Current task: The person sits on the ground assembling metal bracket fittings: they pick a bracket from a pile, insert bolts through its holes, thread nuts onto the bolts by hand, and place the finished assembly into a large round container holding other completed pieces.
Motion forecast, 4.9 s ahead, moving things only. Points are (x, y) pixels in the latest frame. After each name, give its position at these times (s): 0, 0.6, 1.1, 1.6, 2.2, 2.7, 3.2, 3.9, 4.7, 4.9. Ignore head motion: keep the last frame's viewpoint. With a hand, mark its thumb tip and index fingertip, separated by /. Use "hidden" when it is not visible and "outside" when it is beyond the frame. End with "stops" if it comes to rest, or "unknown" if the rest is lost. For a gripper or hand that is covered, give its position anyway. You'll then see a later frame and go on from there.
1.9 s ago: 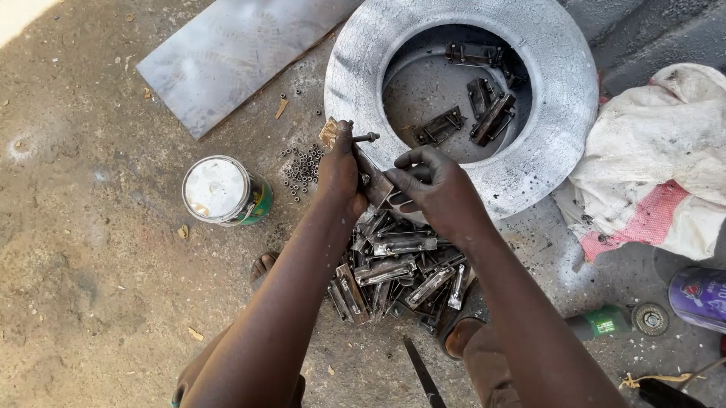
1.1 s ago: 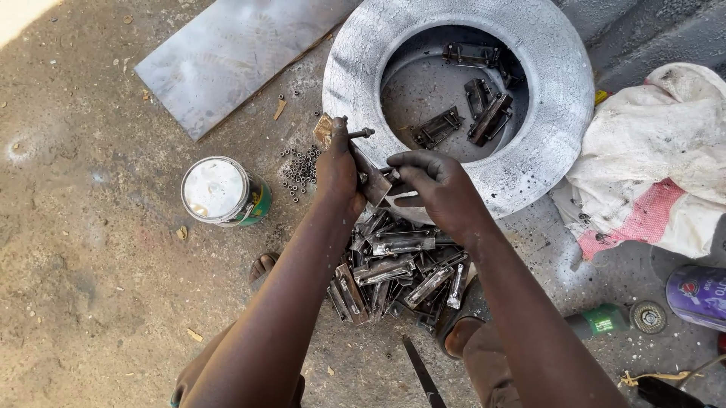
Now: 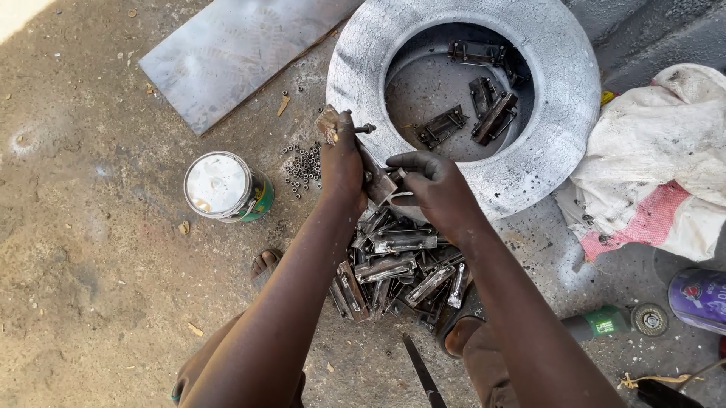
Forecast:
metal bracket with bolts: (363, 160) (363, 157) (369, 149) (366, 146) (372, 148) (369, 147) (373, 147) (396, 168) (391, 159) (389, 158)
left hand: (346, 113)/(352, 139) (348, 109)/(352, 138) (356, 109)/(365, 126) (355, 100)/(367, 116) (362, 101)/(376, 116) (354, 100)/(374, 116) (364, 101)/(381, 115) (408, 129)/(409, 132) (400, 120)/(404, 128) (406, 110)/(409, 118)
right hand: (409, 175)/(392, 162) (411, 162)/(398, 165) (439, 148)/(424, 162) (420, 163)/(405, 158) (425, 156)/(401, 158) (426, 173)/(402, 154) (431, 152)/(403, 159) (444, 143)/(438, 149) (446, 151)/(446, 121) (447, 155)/(432, 126)

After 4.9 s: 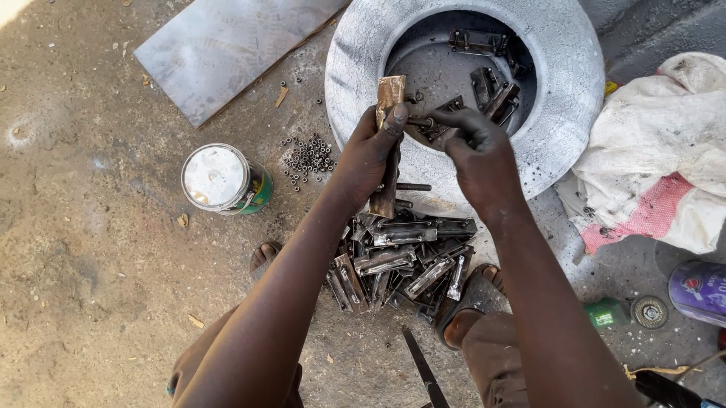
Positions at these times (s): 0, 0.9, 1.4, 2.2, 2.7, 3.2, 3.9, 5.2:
metal bracket with bolts: (389, 148) (389, 150) (396, 157) (399, 159) (398, 158) (393, 155) (406, 157) (408, 158)
left hand: (406, 98)/(409, 107) (407, 101)/(407, 112) (410, 113)/(413, 119) (410, 118)/(414, 124) (413, 117)/(414, 125) (403, 112)/(413, 125) (434, 127)/(413, 129) (436, 127)/(413, 129)
right hand: (448, 145)/(432, 116) (451, 135)/(442, 109) (450, 128)/(447, 129) (449, 131)/(434, 117) (453, 127)/(434, 121) (452, 139)/(434, 113) (450, 125)/(443, 104) (456, 137)/(435, 105)

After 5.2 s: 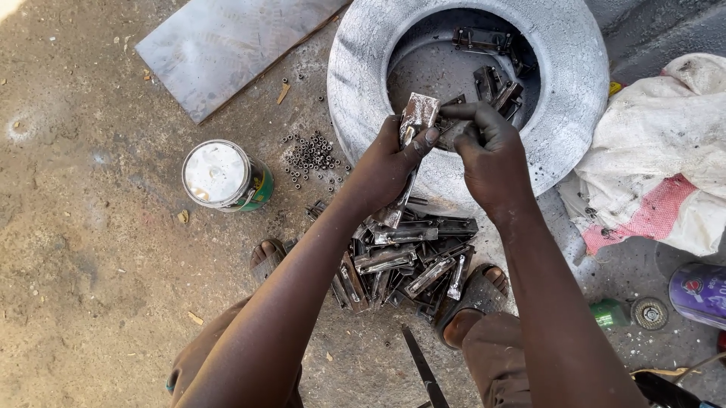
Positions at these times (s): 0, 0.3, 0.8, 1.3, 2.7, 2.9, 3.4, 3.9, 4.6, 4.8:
metal bracket with bolts: (410, 156) (413, 158) (411, 157) (415, 161) (324, 135) (322, 133) (387, 193) (388, 224) (388, 264) (388, 264)
left hand: (439, 125)/(416, 126) (443, 130)/(419, 129) (443, 125)/(419, 125) (453, 131)/(427, 126) (307, 93)/(308, 120) (303, 90)/(311, 117) (407, 177)/(378, 180) (454, 191)/(432, 182) (434, 169)/(416, 160) (419, 162)/(400, 151)
right hand: (459, 136)/(438, 103) (462, 130)/(444, 117) (464, 138)/(442, 114) (453, 123)/(452, 123) (370, 186)/(365, 187) (352, 171)/(348, 171) (370, 181)/(373, 172) (413, 174)/(415, 167) (421, 136)/(425, 134) (421, 143)/(427, 142)

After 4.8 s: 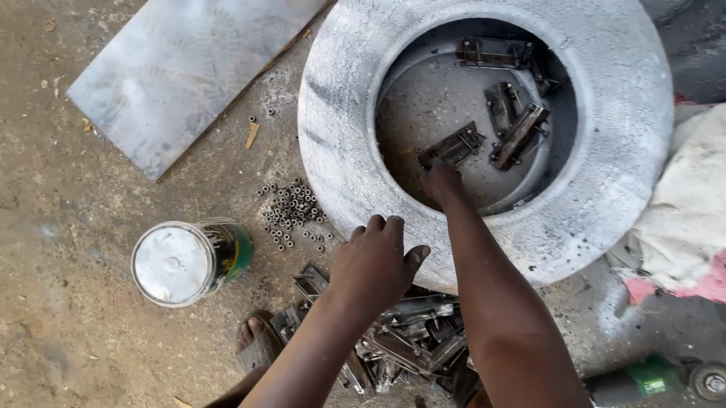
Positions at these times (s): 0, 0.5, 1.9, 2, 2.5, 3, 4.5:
metal bracket with bolts: (451, 150) (438, 166) outside outside outside outside outside
left hand: (423, 252)/(397, 226) (403, 237)/(381, 217) (445, 369)/(408, 272) (434, 364)/(407, 274) (385, 321)/(395, 264) (424, 330)/(367, 265) (393, 297)/(350, 250)
right hand: (422, 171)/(429, 166) (435, 175)/(445, 173) (477, 299)/(458, 292) (470, 304)/(445, 323) (472, 294)/(453, 294) (426, 325)/(435, 312) (419, 288)/(422, 287)

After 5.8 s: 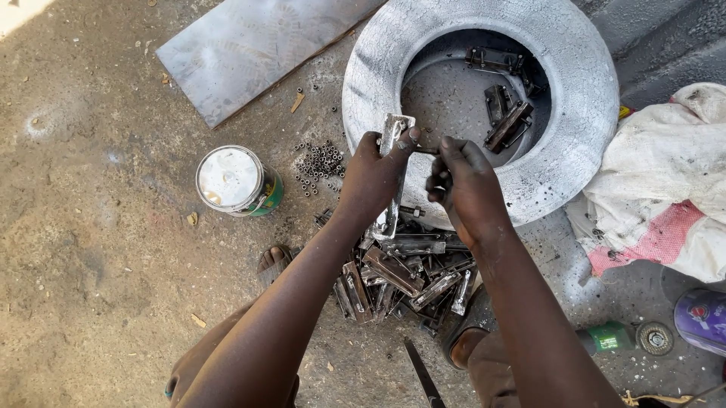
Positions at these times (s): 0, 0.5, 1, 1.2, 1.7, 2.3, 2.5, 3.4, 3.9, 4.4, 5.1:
metal bracket with bolts: (390, 177) (370, 168) (366, 165) (356, 161) (361, 161) (364, 161) (363, 162) (362, 161) (364, 161) (364, 161) (352, 154)
left hand: (421, 126)/(386, 141) (383, 105)/(353, 141) (366, 105)/(359, 141) (350, 102)/(345, 136) (364, 103)/(351, 135) (365, 101)/(351, 137) (366, 100)/(345, 136) (362, 102)/(341, 136) (371, 100)/(355, 133) (370, 97)/(359, 132) (320, 96)/(354, 120)
right hand: (445, 140)/(438, 150) (399, 191)/(402, 165) (403, 160)/(403, 160) (413, 169)/(411, 159) (401, 176)/(394, 166) (402, 169)/(386, 165) (402, 166)/(387, 158) (407, 175)/(385, 160) (404, 176)/(383, 161) (405, 163)/(385, 163) (392, 186)/(379, 177)

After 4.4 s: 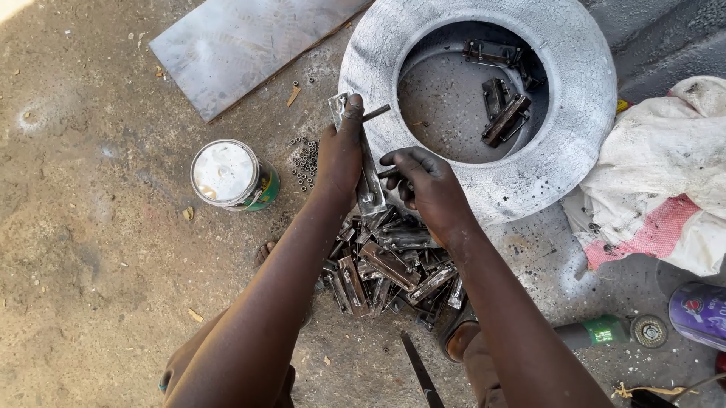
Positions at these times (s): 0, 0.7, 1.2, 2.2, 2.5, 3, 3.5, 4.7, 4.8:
metal bracket with bolts: (361, 155) (349, 149) (353, 149) (358, 145) (355, 146) (352, 145) (348, 144) (392, 170) (393, 174)
left hand: (366, 90)/(356, 126) (316, 89)/(351, 114) (320, 85)/(355, 111) (329, 82)/(367, 110) (327, 86)/(364, 112) (322, 80)/(361, 108) (315, 73)/(359, 99) (397, 114)/(415, 139) (404, 115)/(418, 144)
right hand: (402, 157)/(383, 157) (390, 181)/(376, 171) (392, 172)/(375, 171) (398, 167)/(379, 167) (400, 175)/(384, 169) (401, 164)/(377, 169) (394, 186)/(377, 170) (451, 137)/(436, 129) (454, 129)/(441, 121)

